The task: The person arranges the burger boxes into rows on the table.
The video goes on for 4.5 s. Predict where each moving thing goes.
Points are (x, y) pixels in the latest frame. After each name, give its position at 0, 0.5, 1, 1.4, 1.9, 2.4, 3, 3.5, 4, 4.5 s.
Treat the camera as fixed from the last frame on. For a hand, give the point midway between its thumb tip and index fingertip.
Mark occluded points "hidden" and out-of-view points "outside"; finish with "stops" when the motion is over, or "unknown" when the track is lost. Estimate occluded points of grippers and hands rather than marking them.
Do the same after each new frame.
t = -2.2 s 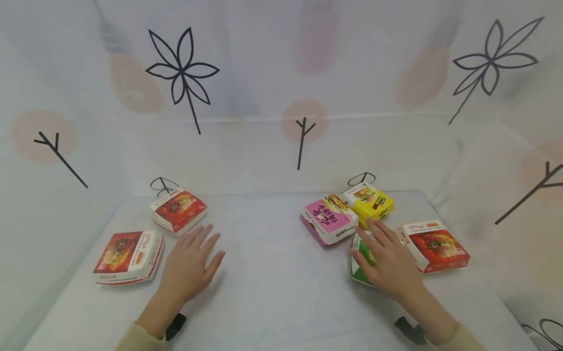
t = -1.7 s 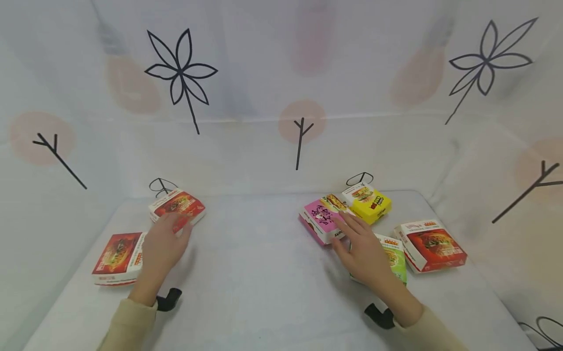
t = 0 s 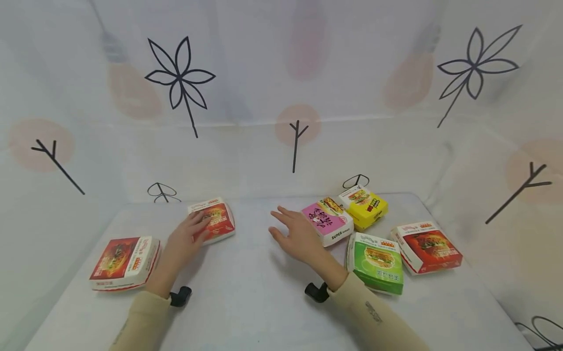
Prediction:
red and white burger box: (211, 220) (230, 224) (241, 228) (241, 227) (239, 229) (239, 230) (241, 230) (242, 230) (242, 226) (242, 224)
left hand: (217, 226) (233, 230) (242, 234) (237, 231) (229, 230) (234, 230) (238, 230) (237, 228) (228, 225) (235, 224)
right hand: (278, 222) (267, 220) (259, 213) (262, 215) (267, 222) (268, 223) (261, 221) (262, 224) (264, 225) (267, 226)

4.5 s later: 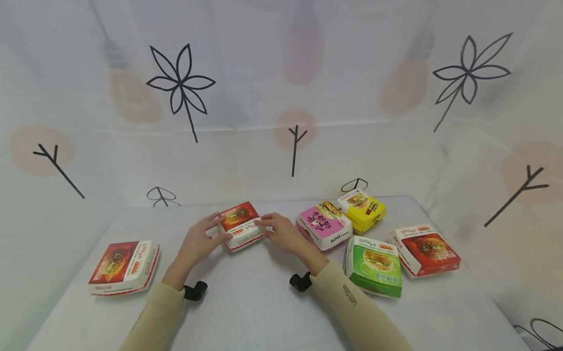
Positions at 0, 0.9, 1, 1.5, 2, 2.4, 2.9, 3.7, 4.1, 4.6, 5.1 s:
red and white burger box: (242, 226) (243, 218) (244, 217) (245, 212) stops
red and white burger box: (124, 267) (124, 267) (124, 267) (124, 267) (124, 267) (124, 267) (126, 266) (161, 265) (193, 264) (222, 261) (241, 260)
left hand: (235, 226) (236, 224) (236, 222) (237, 216) (228, 214) (178, 225) (113, 258) (153, 259) (189, 257) (219, 254) (240, 253)
right hand: (267, 229) (262, 224) (262, 222) (262, 217) (265, 215) (266, 216) (270, 215) (279, 217) (276, 222) (273, 229) (262, 242)

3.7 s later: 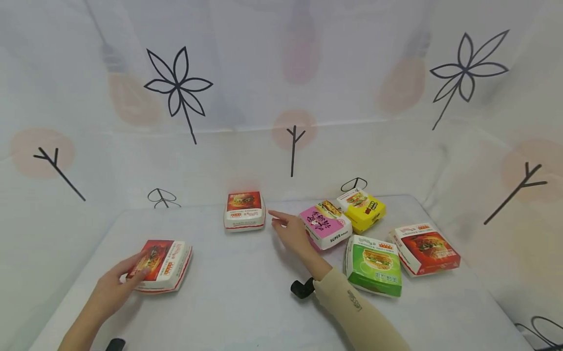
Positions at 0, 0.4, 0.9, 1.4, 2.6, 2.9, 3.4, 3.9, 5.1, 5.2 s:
red and white burger box: (161, 266) (193, 265) (222, 262) (241, 261) (244, 261) (244, 260) (244, 260) (243, 258) (241, 249) (241, 249)
left hand: (153, 260) (189, 258) (219, 255) (239, 254) (237, 251) (242, 260) (241, 263) (239, 262) (239, 252) (239, 251)
right hand: (278, 217) (275, 223) (272, 229) (261, 243) (266, 256) (265, 257) (265, 257) (264, 262) (263, 252) (264, 251)

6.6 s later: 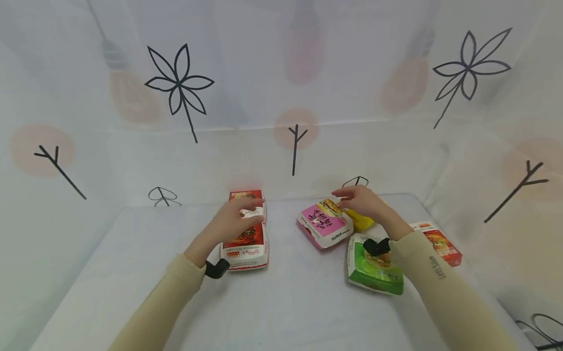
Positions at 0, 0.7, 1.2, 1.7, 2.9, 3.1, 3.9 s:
pink burger box: (325, 223) (325, 224) (319, 220) (308, 216) (301, 214) stops
left hand: (272, 212) (313, 224) (310, 217) (304, 212) (291, 206) (293, 206) (301, 210)
right hand: (344, 200) (341, 207) (336, 207) (327, 207) (324, 207) (322, 209) (317, 207)

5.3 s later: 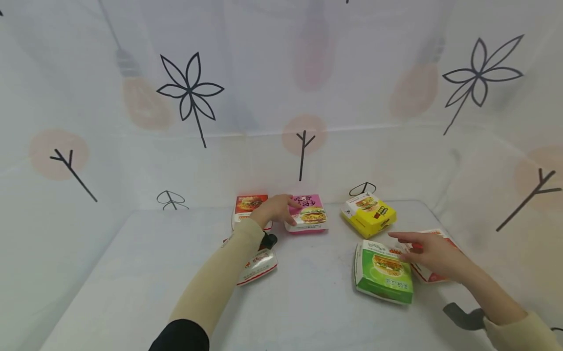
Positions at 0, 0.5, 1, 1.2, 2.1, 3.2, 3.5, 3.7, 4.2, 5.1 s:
green and white burger box: (384, 272) (384, 272) (379, 272) (371, 270) (341, 264) (318, 262) stops
left hand: (307, 216) (307, 216) (307, 216) (307, 217) (307, 216) (307, 213) (309, 228) (314, 242) (317, 256) (310, 258)
right hand: (402, 250) (404, 262) (399, 267) (391, 266) (359, 259) (336, 252) (337, 251) (337, 252) (336, 252) (343, 248)

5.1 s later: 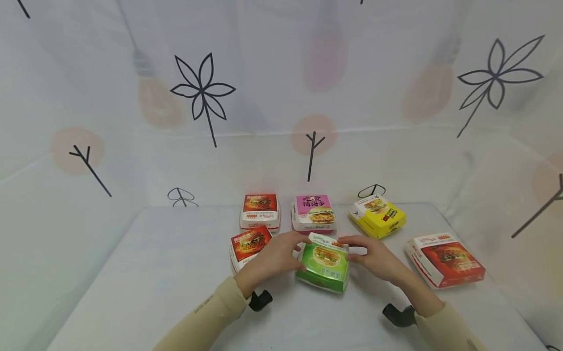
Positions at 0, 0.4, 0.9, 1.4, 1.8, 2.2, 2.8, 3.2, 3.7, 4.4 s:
right hand: (350, 250) (358, 254) (356, 255) (354, 259) (360, 259) (360, 266) (351, 265) (344, 270) (339, 261) (335, 259)

